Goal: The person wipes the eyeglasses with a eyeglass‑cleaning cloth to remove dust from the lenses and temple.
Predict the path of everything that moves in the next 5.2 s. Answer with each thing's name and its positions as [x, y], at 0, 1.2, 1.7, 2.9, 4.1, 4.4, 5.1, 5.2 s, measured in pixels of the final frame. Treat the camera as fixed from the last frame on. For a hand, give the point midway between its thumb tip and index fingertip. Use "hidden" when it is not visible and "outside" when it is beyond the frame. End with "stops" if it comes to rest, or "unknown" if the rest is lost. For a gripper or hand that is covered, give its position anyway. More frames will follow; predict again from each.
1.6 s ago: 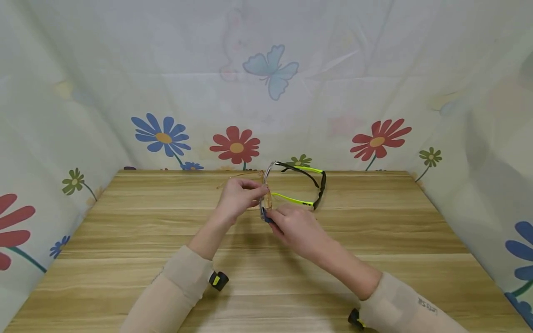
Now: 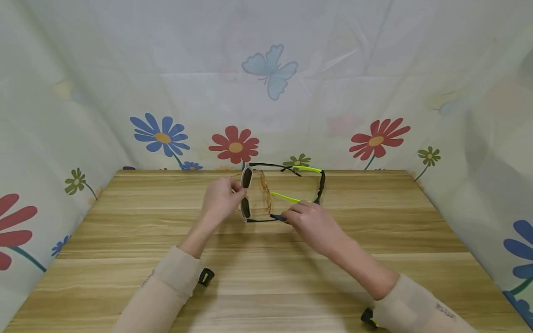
clear-framed sunglasses with dark lenses: [247, 192] [198, 196] [190, 199] [180, 198] stops
dark blue cleaning cloth: [279, 218] [315, 215] [318, 216] [322, 217] [320, 214] [317, 212] [313, 211] [312, 211]
left hand: [249, 192] [202, 194] [195, 199] [185, 195] [227, 190] [238, 197] [249, 211] [250, 214]
right hand: [287, 217] [318, 210] [320, 212] [323, 212] [321, 207] [319, 205] [315, 203] [313, 203]

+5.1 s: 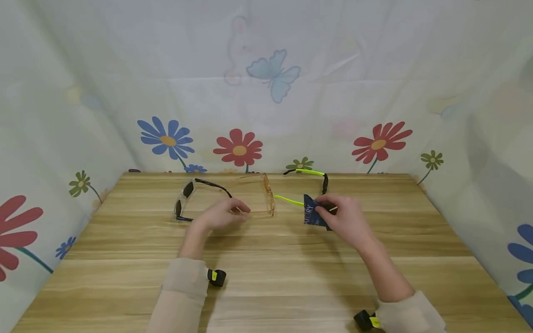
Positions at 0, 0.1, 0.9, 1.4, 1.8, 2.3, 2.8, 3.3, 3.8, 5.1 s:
translucent orange glasses: [269, 195] [270, 195] [280, 210] [284, 219] [283, 219] [283, 219] [286, 224] [294, 229] [293, 229] [303, 235]
dark blue cleaning cloth: [316, 213] [315, 213] [317, 213] [316, 218] [315, 223] [313, 227] stops
left hand: [252, 213] [253, 215] [264, 234] [268, 239] [258, 229] [265, 243] [268, 253] [277, 240] [266, 214] [280, 217]
right hand: [318, 204] [316, 204] [317, 205] [317, 211] [317, 215] [316, 215] [315, 215] [314, 217] [315, 217] [309, 216]

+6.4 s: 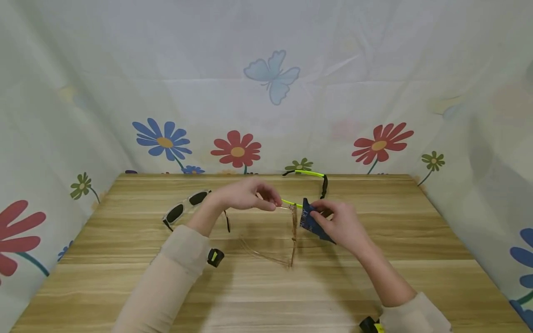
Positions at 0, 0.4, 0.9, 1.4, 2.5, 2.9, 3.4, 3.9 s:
dark blue cleaning cloth: [314, 221] [314, 220] [308, 225] [305, 231] [297, 230] [300, 233] [296, 238] [296, 237]
left hand: [282, 206] [274, 207] [274, 210] [279, 221] [280, 226] [279, 227] stops
right hand: [313, 210] [314, 207] [308, 210] [298, 218] [292, 227] [297, 230] [288, 228] [288, 225]

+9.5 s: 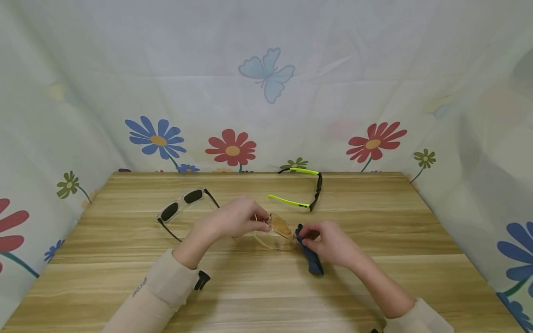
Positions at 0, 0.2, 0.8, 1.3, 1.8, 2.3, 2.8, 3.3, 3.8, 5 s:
dark blue cleaning cloth: [310, 252] [308, 249] [313, 255] [315, 256] [311, 253] [308, 251] [311, 251] [312, 252] [308, 249] [299, 244]

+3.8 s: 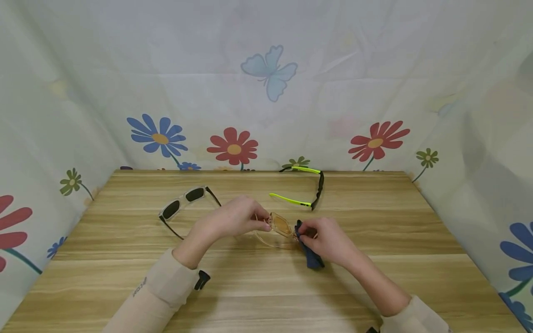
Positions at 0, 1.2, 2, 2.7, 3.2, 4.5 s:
translucent orange glasses: [291, 232] [289, 229] [287, 221] [285, 216] [285, 214] [287, 226]
dark blue cleaning cloth: [310, 248] [301, 244] [299, 236] [299, 232] [302, 232] [294, 219]
left hand: [274, 228] [276, 226] [276, 210] [271, 214] [276, 221] [285, 223]
right hand: [302, 236] [298, 235] [295, 225] [296, 220] stops

